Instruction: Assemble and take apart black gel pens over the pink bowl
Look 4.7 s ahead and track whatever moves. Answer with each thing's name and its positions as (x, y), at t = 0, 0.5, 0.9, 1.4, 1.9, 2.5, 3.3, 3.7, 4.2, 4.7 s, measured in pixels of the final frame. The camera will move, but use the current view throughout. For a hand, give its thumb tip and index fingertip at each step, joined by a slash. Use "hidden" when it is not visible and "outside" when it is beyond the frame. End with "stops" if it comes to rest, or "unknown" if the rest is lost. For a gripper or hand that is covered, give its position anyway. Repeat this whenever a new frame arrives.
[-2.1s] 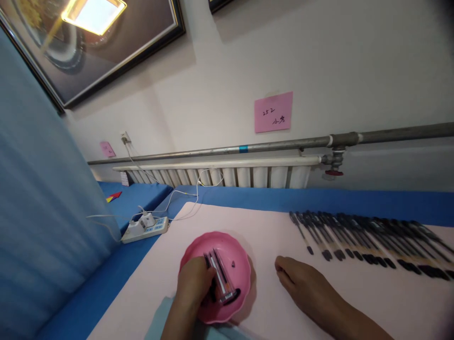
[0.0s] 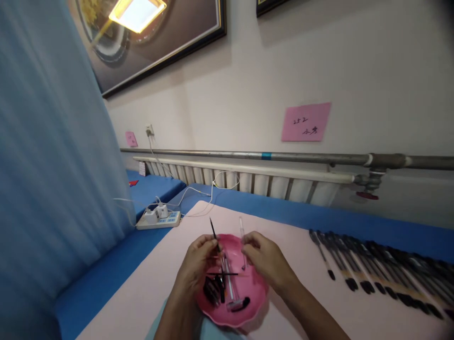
black ink refill: (215, 236) (247, 251) (247, 250) (247, 248) (244, 250) (245, 252) (298, 294) (296, 293) (295, 294) (263, 310)
clear pen barrel: (243, 240) (275, 221) (277, 220) (270, 221) (265, 226) (244, 254) (297, 296) (295, 295) (294, 297) (263, 310)
left hand: (221, 240)/(220, 240) (244, 258)/(247, 260) (242, 260)/(246, 261) (243, 256)/(241, 256) (237, 255)/(233, 257) (224, 238)/(233, 247) (215, 256)/(217, 256) (218, 276)/(219, 276) (221, 275)/(221, 273) (245, 260)/(241, 258)
right hand: (245, 247)/(242, 247) (273, 221)/(273, 226) (273, 220)/(274, 225) (265, 227)/(265, 231) (261, 227)/(261, 231) (240, 257)/(240, 259) (296, 280)/(299, 286) (292, 281)/(298, 287) (292, 282)/(297, 289) (270, 330)/(270, 338)

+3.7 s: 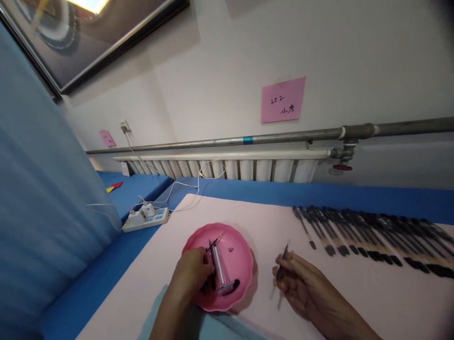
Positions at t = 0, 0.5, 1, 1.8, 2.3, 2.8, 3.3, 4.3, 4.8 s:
black ink refill: (280, 269) (279, 270) (250, 290) (252, 287) (263, 286) (268, 275) (266, 277) (251, 275) (265, 269)
clear pen barrel: (279, 271) (278, 273) (250, 290) (255, 293) (267, 295) (273, 286) (267, 280) (233, 253) (205, 236)
black rubber pen grip: hidden hidden (231, 253) (235, 255) (229, 250) (234, 254) hidden hidden (193, 238)
left hand: (209, 265)/(209, 265) (211, 263)/(211, 262) (231, 246)/(227, 245) (235, 249)/(229, 248) (229, 246)/(225, 243) (236, 250)/(231, 247) (242, 251)/(241, 247) (223, 232)/(223, 239) (196, 225)/(196, 231)
right hand: (276, 258)/(282, 263) (276, 260)/(281, 265) (257, 308)/(257, 315) (259, 302)/(258, 310) (265, 289)/(266, 301) (269, 276)/(266, 284) (269, 282)/(258, 283) (264, 289)/(264, 300) (277, 281)/(275, 285)

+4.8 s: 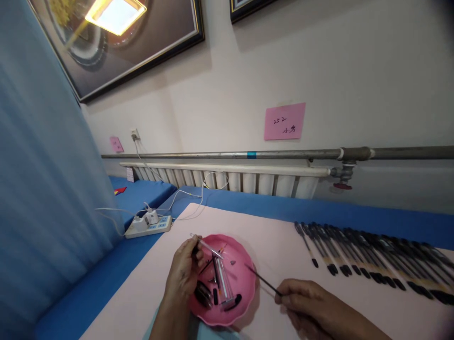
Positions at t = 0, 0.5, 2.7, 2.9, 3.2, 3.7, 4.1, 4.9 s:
black ink refill: (267, 283) (262, 271) (228, 267) stops
clear pen barrel: (208, 246) (194, 243) (189, 246) (201, 248) (206, 253) (201, 252) (198, 250) (195, 248)
black rubber pen grip: (196, 247) (184, 246) (178, 246) (192, 247) (195, 251) (190, 255) (188, 255) (185, 257)
left hand: (200, 235)/(199, 240) (184, 234)/(186, 236) (181, 234)/(181, 237) (193, 234)/(193, 238) (198, 235)/(199, 239) (195, 235)/(197, 238) (192, 232)/(195, 238) (189, 232)/(191, 238)
right hand: (278, 297)/(277, 301) (271, 281)/(267, 285) unknown

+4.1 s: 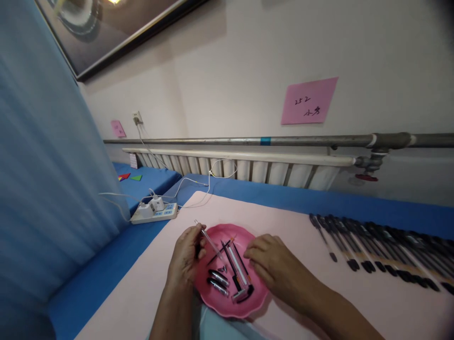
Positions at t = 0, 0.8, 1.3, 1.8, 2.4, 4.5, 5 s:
clear pen barrel: (209, 240) (206, 237) (205, 236) (208, 238) (232, 253) hidden hidden
black rubber pen grip: (199, 245) (196, 247) hidden hidden (219, 258) hidden hidden
left hand: (203, 222)/(206, 227) (200, 221)/(202, 227) (198, 221)/(202, 223) (200, 221)/(203, 223) (233, 236)/(233, 244) unknown
right hand: (253, 259)/(247, 263) (239, 278)/(241, 283) (251, 250)/(247, 257) (260, 247)/(257, 252) outside unknown

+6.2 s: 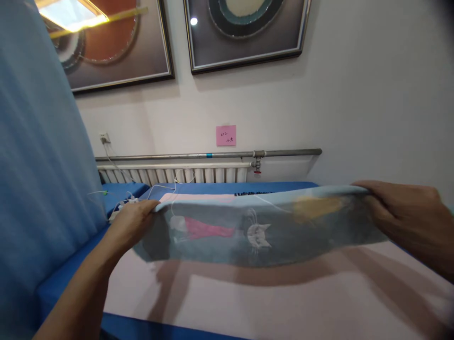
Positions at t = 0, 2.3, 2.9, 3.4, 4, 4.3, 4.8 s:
pink bowl: hidden (180, 192) (200, 199) (214, 205) (220, 213) (220, 213) (219, 206)
clear pen barrel: hidden hidden hidden hidden hidden (221, 214) (219, 196)

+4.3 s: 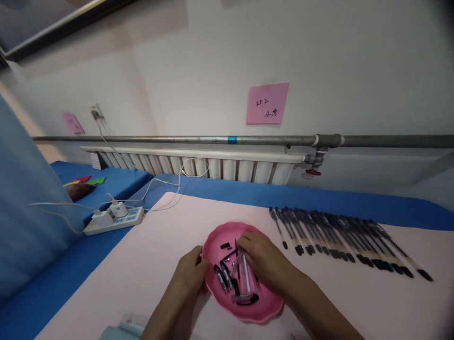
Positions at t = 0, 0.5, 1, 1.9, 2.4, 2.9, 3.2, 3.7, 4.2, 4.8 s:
clear pen barrel: (245, 266) (243, 231) (240, 237) (219, 250) (216, 249) (210, 249) (211, 251) (218, 255) (224, 258) (212, 255)
black ink refill: (228, 255) (228, 255) (228, 255) (228, 255) (228, 255) (230, 258) (248, 223) (253, 221) (244, 228) (218, 244)
left hand: (209, 262)/(212, 259) (202, 241)/(202, 238) (210, 244)/(212, 238) (217, 246)/(219, 248) (218, 256)/(221, 257) (213, 254)/(214, 249) (213, 248)/(219, 252) (220, 253)/(225, 258) (224, 258)/(222, 269) (215, 247)/(218, 252)
right hand: (247, 250)/(243, 260) (244, 237)/(240, 236) (240, 242)/(240, 249) (227, 259)/(225, 268) (235, 237)/(229, 232) (240, 255)/(237, 263) (247, 221)/(247, 227) (255, 217)/(256, 220) (245, 224)/(248, 231) (250, 223)/(247, 224)

